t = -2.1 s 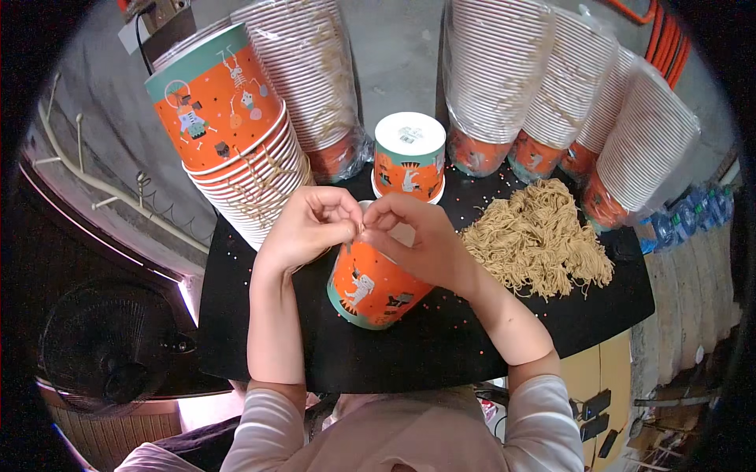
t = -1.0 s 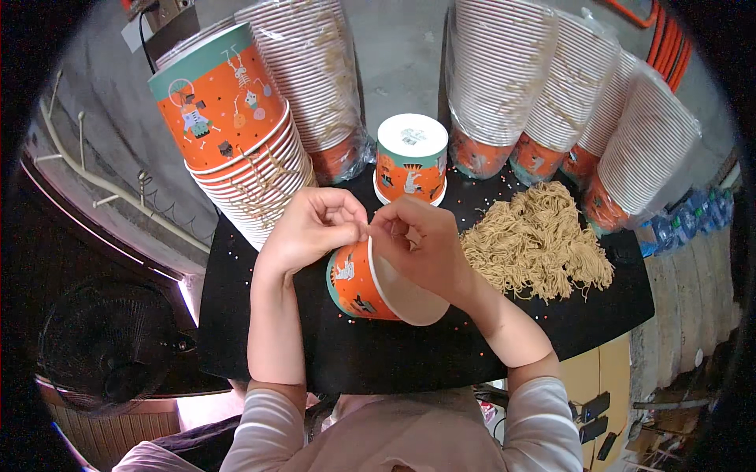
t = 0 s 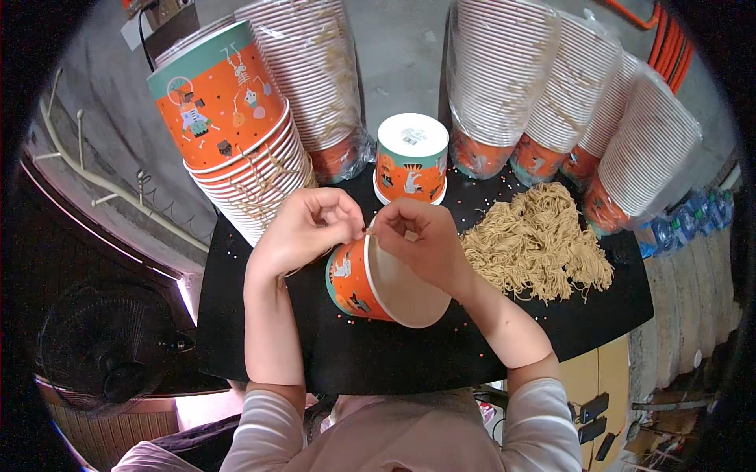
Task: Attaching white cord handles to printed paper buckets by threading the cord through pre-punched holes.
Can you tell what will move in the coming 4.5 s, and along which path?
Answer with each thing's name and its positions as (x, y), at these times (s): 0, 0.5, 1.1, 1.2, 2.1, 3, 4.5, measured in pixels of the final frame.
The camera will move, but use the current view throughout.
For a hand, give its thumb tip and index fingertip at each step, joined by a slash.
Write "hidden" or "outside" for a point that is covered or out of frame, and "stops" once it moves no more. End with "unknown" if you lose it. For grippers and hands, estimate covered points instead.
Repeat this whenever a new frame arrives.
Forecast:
orange printed paper bucket: (384, 277) (384, 277) (367, 264) (359, 260) (395, 289) (421, 261) (431, 277)
thin beige cord: (367, 232) (365, 231) (356, 223) (354, 222) (398, 214) (414, 229) (411, 209)
left hand: (358, 227)/(359, 225) (361, 226)/(360, 225) (346, 217)/(344, 216) (342, 212)/(340, 212) (391, 192)/(392, 194) (409, 246)/(411, 219) (396, 219)/(402, 206)
right hand: (376, 231)/(379, 230) (371, 231)/(374, 231) (372, 234)/(372, 229) (376, 235)/(374, 230) (404, 201)/(402, 203) (418, 207)/(405, 194) (420, 216)/(431, 211)

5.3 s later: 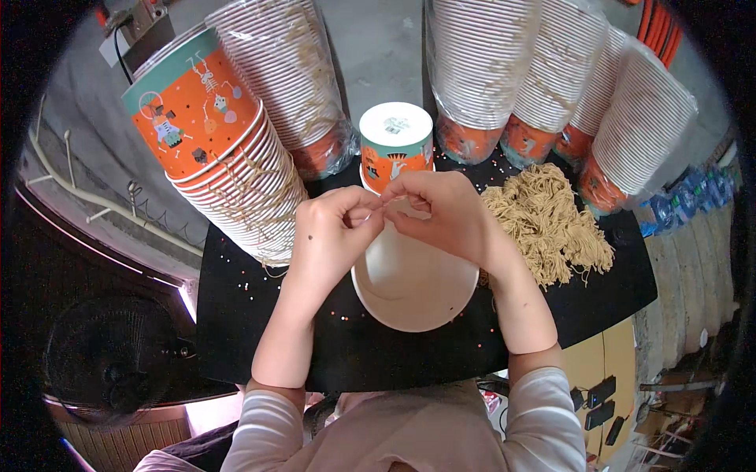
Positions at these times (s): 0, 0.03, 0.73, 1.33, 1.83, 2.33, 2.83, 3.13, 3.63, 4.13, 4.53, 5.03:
orange printed paper bucket: (415, 269) (413, 269) (415, 265) (414, 258) (420, 262) (417, 258) (391, 238) stops
thin beige cord: (383, 206) (383, 207) (391, 206) (395, 200) (385, 198) (386, 199) (430, 153) (412, 166) (417, 163) (380, 206) (388, 201) (404, 217)
left hand: (374, 213)/(373, 202) (374, 213)/(373, 201) (383, 215)/(378, 200) (387, 207)/(380, 193) (383, 206)/(378, 195) (380, 208)/(377, 204) (345, 189)/(341, 178) (430, 254)/(443, 236) (416, 245)/(423, 240) (374, 209)/(377, 203) (262, 164)/(190, 145) (392, 220)/(395, 215)
right hand: (395, 217)/(397, 199) (395, 216)/(396, 198) (404, 212)/(405, 200) (409, 208)/(413, 193) (395, 192)/(400, 184) (394, 192)/(402, 183) (480, 143)/(455, 142) (477, 145)/(436, 139) (495, 132)/(453, 121) (378, 223)/(366, 188) (416, 197)/(419, 190) (424, 225)/(425, 204)

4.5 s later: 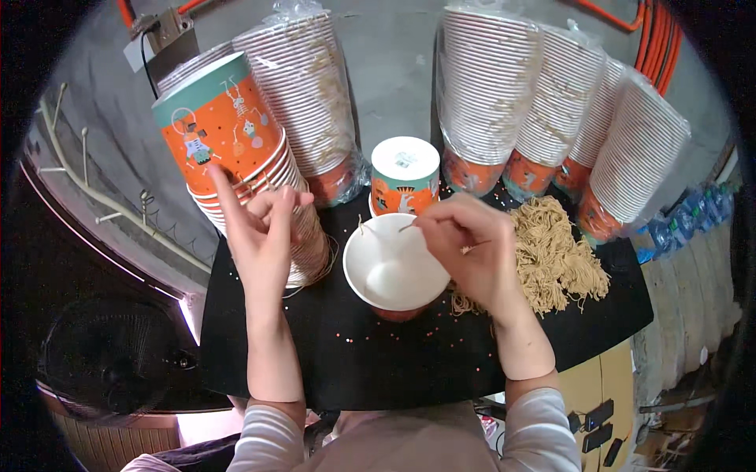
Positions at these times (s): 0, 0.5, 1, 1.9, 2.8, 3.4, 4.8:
orange printed paper bucket: (397, 265) (397, 265) (397, 265) (415, 276) (408, 280) (414, 302) (411, 293)
thin beige cord: (399, 231) (412, 246) (412, 239) (433, 203) (425, 210) (405, 257) (394, 247)
left hand: (285, 191)/(216, 165) (401, 248)/(404, 244) (423, 301)/(416, 278) (395, 267)/(399, 228) (387, 255)/(403, 235) (389, 271)/(400, 262) (388, 250)/(388, 238)
right hand: (424, 229)/(427, 222) (431, 254)/(433, 235) (451, 242)/(452, 229) (425, 268)/(427, 251) (425, 267)/(422, 250) (433, 272)/(424, 257) (405, 255)/(412, 244)

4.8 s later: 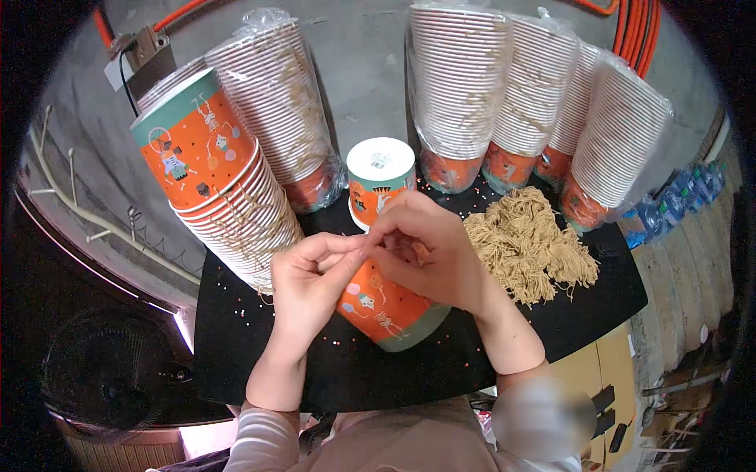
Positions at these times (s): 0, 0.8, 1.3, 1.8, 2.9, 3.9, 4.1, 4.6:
orange printed paper bucket: (387, 293) (387, 302) (389, 314) (406, 302) (378, 282) (366, 291) stops
thin beige cord: (366, 248) (375, 251) (375, 264) (386, 262) (364, 245) (358, 293) (352, 291) (345, 282)
left hand: (361, 252)/(361, 239) (363, 253)/(368, 247) (362, 262)/(372, 272) (375, 268)/(378, 258) (364, 240)/(359, 226) (348, 244)/(354, 244) (345, 243)/(351, 244) (344, 239)/(354, 244)
right hand: (376, 255)/(383, 243) (394, 251)/(382, 234) (387, 256)/(385, 245) (392, 249)/(394, 235) (379, 236)/(376, 226) (362, 243)/(365, 227) (361, 248)/(363, 228) (350, 259)/(363, 242)

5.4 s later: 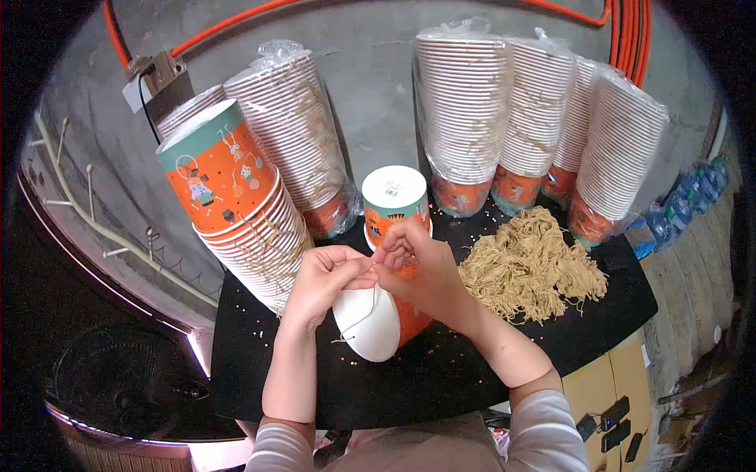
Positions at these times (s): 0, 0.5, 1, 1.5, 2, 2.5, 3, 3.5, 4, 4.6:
thin beige cord: (373, 307) (373, 311) (371, 311) (372, 312) (369, 309) (364, 307) (358, 303) (356, 308) (352, 312) (360, 318)
left hand: (366, 259)/(372, 265) (365, 266)/(371, 268) (365, 267)/(371, 267) (366, 267)/(371, 268) (357, 262)/(365, 265) (360, 273)/(361, 272) (349, 278)/(350, 270) (349, 278)/(353, 271) (351, 276)/(353, 272) (352, 285)/(348, 279)
right hand: (375, 269)/(390, 246) (372, 274)/(387, 252) (373, 276)/(384, 257) (374, 274)/(385, 261) (373, 277)/(384, 253) (370, 281)/(380, 262) (364, 283)/(368, 265) (360, 283)/(366, 275) (367, 283)/(372, 276) (378, 284)/(384, 276)

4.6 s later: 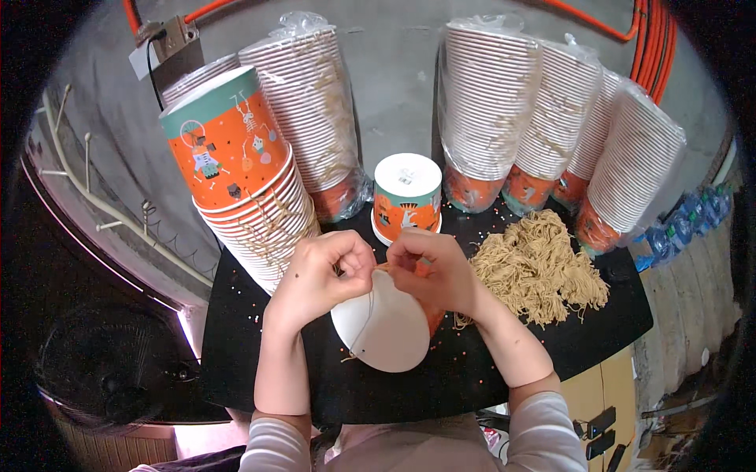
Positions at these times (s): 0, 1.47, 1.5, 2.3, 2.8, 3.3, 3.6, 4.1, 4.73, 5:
orange printed paper bucket: (385, 315) (390, 309) (390, 310) (389, 305) (377, 306) (370, 309) (387, 294) (421, 259) (374, 180) (421, 197)
thin beige cord: (370, 310) (375, 305) (375, 306) (368, 274) (376, 256) (383, 263) (357, 302) (365, 241) hidden hidden
left hand: (363, 276)/(360, 268) (381, 268)/(378, 259) (383, 268)/(380, 258) (376, 257)/(370, 258) (367, 243)/(361, 244) (376, 243)/(366, 250) (377, 245)/(367, 251) (327, 239)/(332, 224) (341, 236)/(344, 205) (367, 251)/(368, 233)
right hand: (391, 276)/(398, 268) (397, 269)/(402, 259) (397, 268)/(402, 258) (387, 270)/(390, 260) (389, 282)/(398, 266) (401, 279)/(401, 263) (415, 259)/(413, 246) (474, 217)/(474, 206) (492, 253)/(508, 204) (531, 240)/(478, 171)

